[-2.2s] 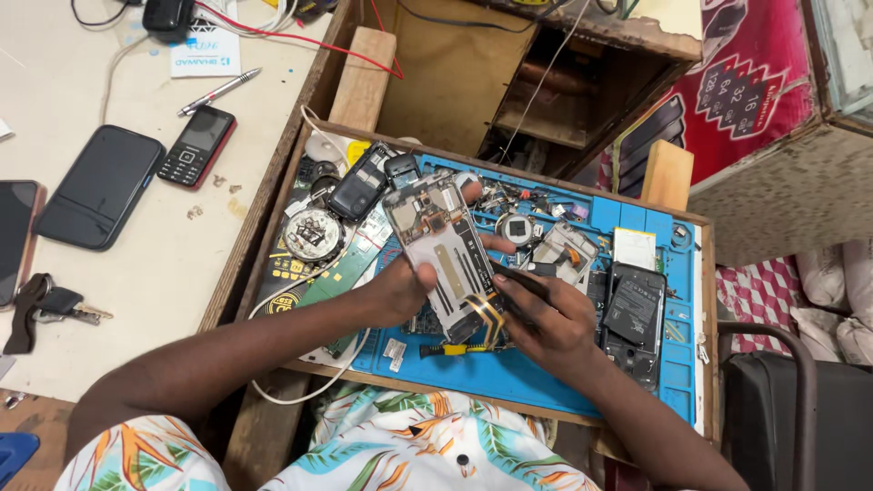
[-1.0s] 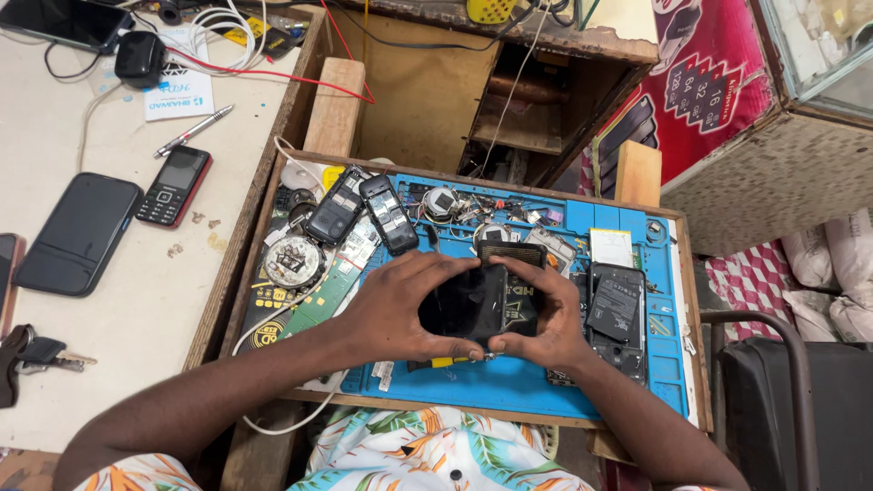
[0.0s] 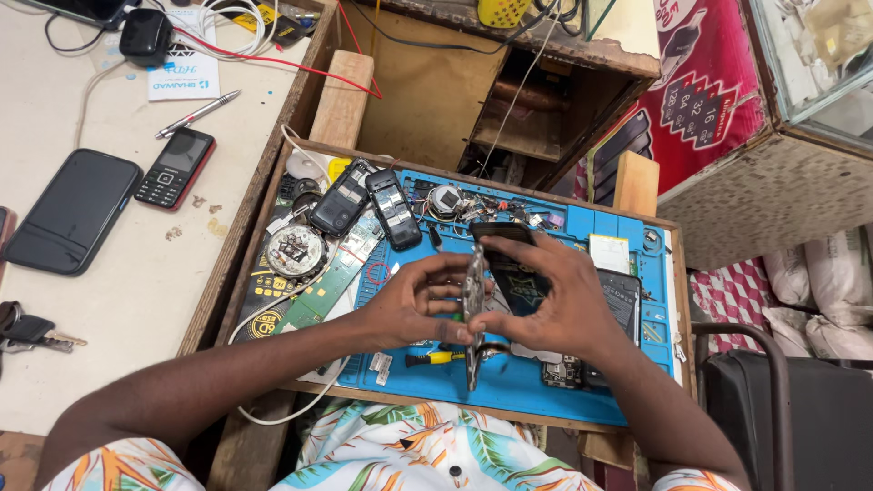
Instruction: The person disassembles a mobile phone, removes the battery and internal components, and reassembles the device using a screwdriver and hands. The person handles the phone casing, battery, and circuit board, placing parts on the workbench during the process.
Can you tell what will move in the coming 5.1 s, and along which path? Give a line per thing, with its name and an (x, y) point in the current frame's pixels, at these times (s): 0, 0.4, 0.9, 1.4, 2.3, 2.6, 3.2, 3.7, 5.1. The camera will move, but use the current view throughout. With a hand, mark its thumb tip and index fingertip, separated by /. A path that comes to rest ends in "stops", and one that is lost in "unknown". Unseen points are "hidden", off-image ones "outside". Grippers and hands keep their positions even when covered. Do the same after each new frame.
dark perforated phone midframe: (473, 314) (474, 316) (483, 314) (489, 311) (464, 309) (460, 311) (477, 294) (470, 298) (571, 300)
black phone screen panel: (467, 314) (464, 313) (460, 310) (430, 299) (407, 311) (403, 317) (404, 292) (405, 322) (411, 311)
black printed screen protector: (516, 270) (505, 265) (510, 269) (532, 267) (521, 288) (517, 289) (537, 284) (538, 294) (637, 225)
left hand: (464, 337)/(480, 266) (460, 329)/(473, 263) (449, 318)/(472, 262) (444, 292)/(466, 247) (441, 364)/(455, 256) (441, 366)/(451, 229) (461, 331)/(451, 219) (480, 352)/(514, 329) (450, 358)/(471, 292)
right hand: (477, 333)/(491, 242) (468, 313)/(475, 239) (474, 305)/(482, 239) (505, 300)/(502, 234) (502, 325)/(490, 245) (496, 331)/(484, 250) (521, 333)/(517, 251) (518, 339)/(515, 262) (664, 324)/(634, 233)

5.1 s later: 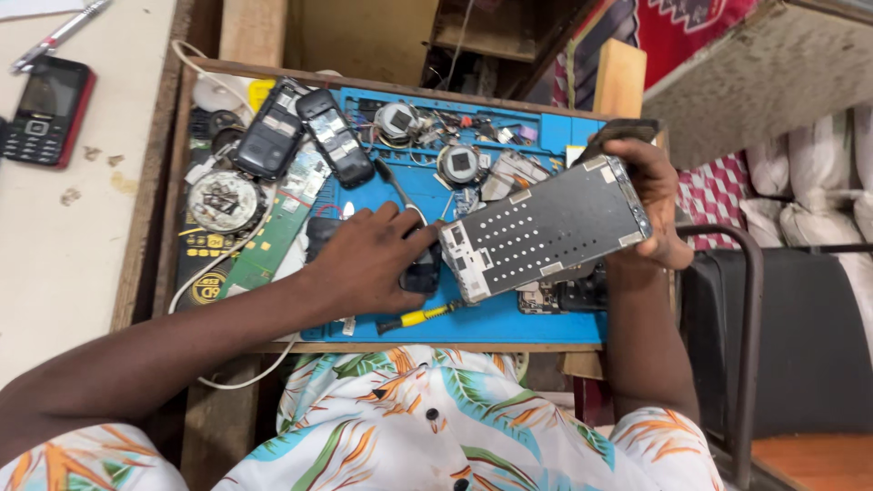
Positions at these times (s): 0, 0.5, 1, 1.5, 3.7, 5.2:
dark perforated phone midframe: (546, 229) (547, 231) (541, 226) (529, 219) (539, 207) (450, 269)
black phone screen panel: (371, 255) (217, 162) outside outside hidden (330, 232)
black printed screen protector: (621, 136) (619, 132) (601, 133) (560, 177) (576, 123) (490, 226)
left hand: (419, 301)/(436, 228) (316, 215)/(319, 114) outside outside (228, 102)/(233, 21) (454, 248)/(469, 249)
right hand: (647, 249)/(616, 146) (650, 246)/(610, 154) (639, 235)/(601, 144) (623, 223)/(586, 139) (642, 219)/(601, 130) (520, 271)/(482, 187)

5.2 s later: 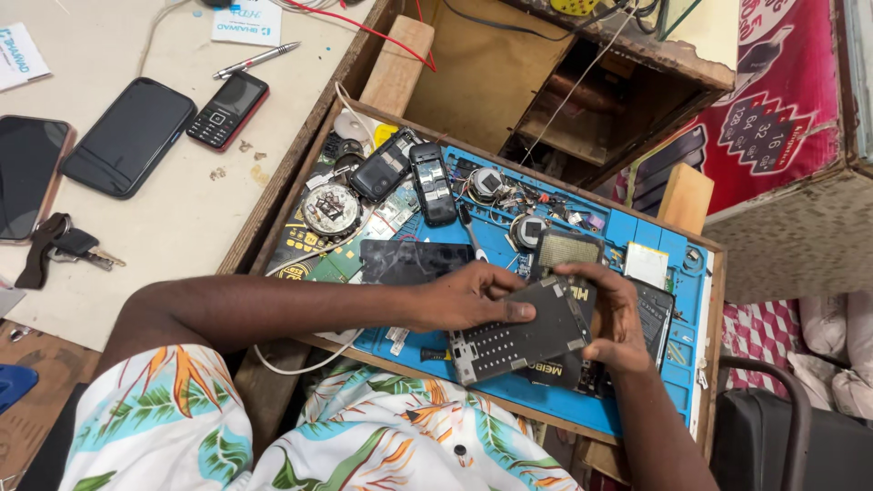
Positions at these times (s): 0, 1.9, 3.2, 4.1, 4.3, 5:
dark perforated phone midframe: (518, 329) (538, 258) (503, 267) (431, 245) (430, 254) (422, 266)
black printed screen protector: (567, 300) (125, 28) hidden hidden hidden hidden
right hand: (586, 348)/(563, 266) (545, 291)/(527, 286) (524, 314)/(506, 295) (530, 300)/(513, 278) (567, 288)/(562, 269) (666, 310)/(663, 292)

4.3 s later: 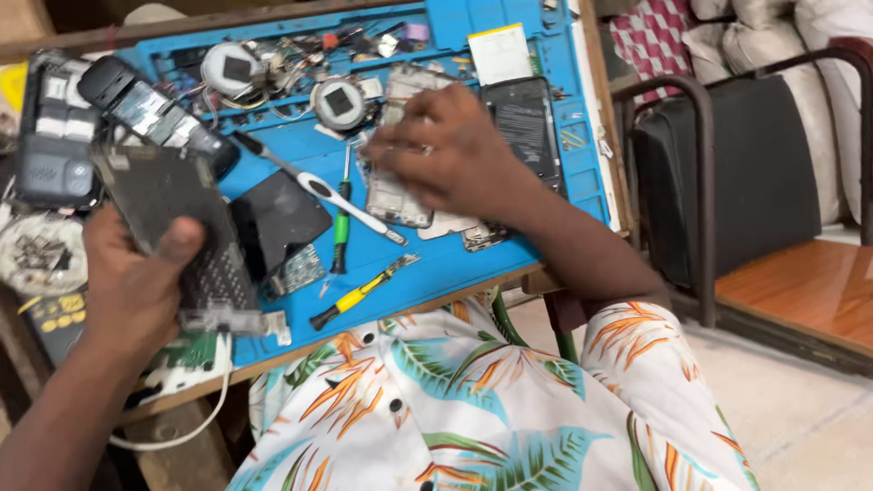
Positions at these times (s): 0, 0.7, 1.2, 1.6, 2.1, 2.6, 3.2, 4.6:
dark perforated phone midframe: (184, 239) (197, 250) (248, 269) (252, 277) (252, 282) (251, 282) (249, 283) (252, 292)
round silver speaker with black square: (338, 102) (338, 102) (338, 102) (338, 102) (330, 107) (314, 48) (297, 59) (297, 59)
left hand: (188, 218)/(189, 195) (196, 222)/(204, 208) (260, 234)/(265, 233) (273, 246)/(280, 241) (276, 249)/(281, 246) (274, 248)/(283, 244) (274, 249)/(281, 246) (280, 257)/(291, 247)
right hand: (399, 166)/(377, 149) (522, 134)/(509, 113) (446, 76)/(420, 60) (388, 102)/(381, 74) (338, 142)/(313, 58) (333, 89)/(324, 13) (388, 48)/(387, 23) (361, 82)/(339, 73)

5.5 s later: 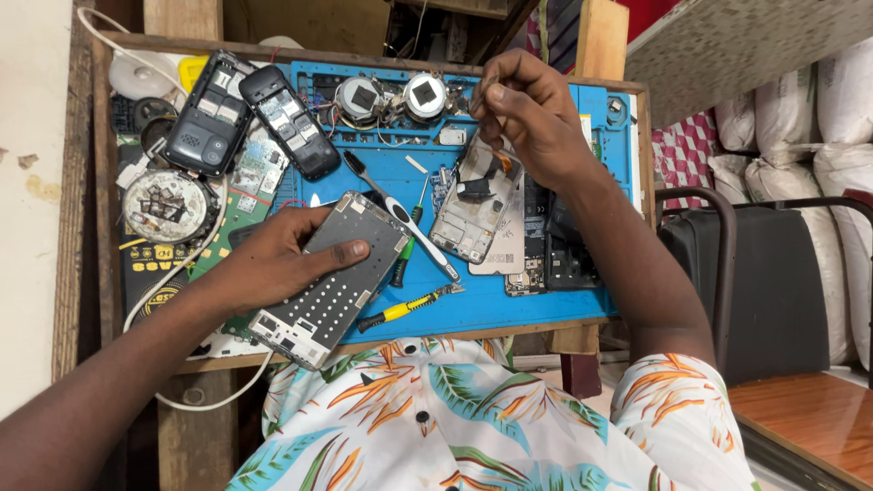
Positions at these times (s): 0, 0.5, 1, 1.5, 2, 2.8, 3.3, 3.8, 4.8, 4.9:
dark perforated phone midframe: (331, 280) (334, 280) (333, 276) (333, 273) (335, 273) (335, 270) (334, 271) (334, 271) (330, 248) (331, 252)
silver phone frame with flex cable: (477, 198) (477, 198) (477, 198) (491, 198) (521, 195) (526, 184) (529, 178) (507, 204) (501, 216) (501, 216)
left hand: (363, 250)/(366, 252) (367, 253)/(372, 250) (363, 250)/(365, 250) (364, 247)/(362, 248) (364, 248)/(363, 248) (363, 248)/(363, 248) (364, 247)/(363, 247) (363, 245)/(363, 245) (353, 223)/(353, 223) (351, 217)/(352, 219)
right hand: (491, 90)/(488, 89) (457, 125)/(449, 112) (470, 131)/(466, 111) (515, 163)/(508, 115) (571, 153)/(576, 121) unknown

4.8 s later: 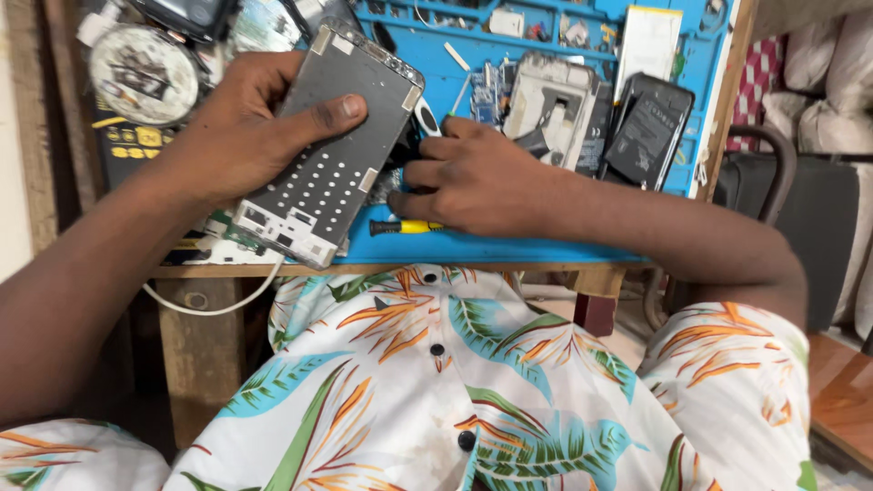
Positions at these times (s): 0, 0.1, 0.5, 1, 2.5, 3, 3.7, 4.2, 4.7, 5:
dark perforated phone midframe: (331, 146) (332, 151) (323, 145) (332, 148) (353, 126) (381, 148) (372, 144) stops
left hand: (361, 114)/(360, 116) (358, 106)/(359, 111) (353, 94)/(358, 100) (358, 95)/(360, 101) (376, 106)/(377, 63) (407, 131)/(405, 85) (394, 109)/(402, 80) (396, 114)/(404, 85) (394, 115)/(403, 84) (398, 117)/(395, 66)
right hand: (433, 214)/(408, 205) (431, 222)/(415, 211) (416, 222)/(408, 211) (403, 222)/(392, 201) (468, 144)/(464, 127) (481, 87)/(475, 62) (520, 71)/(490, 64) (521, 75)/(476, 47) (507, 77)/(485, 17) (498, 91)/(485, 71)

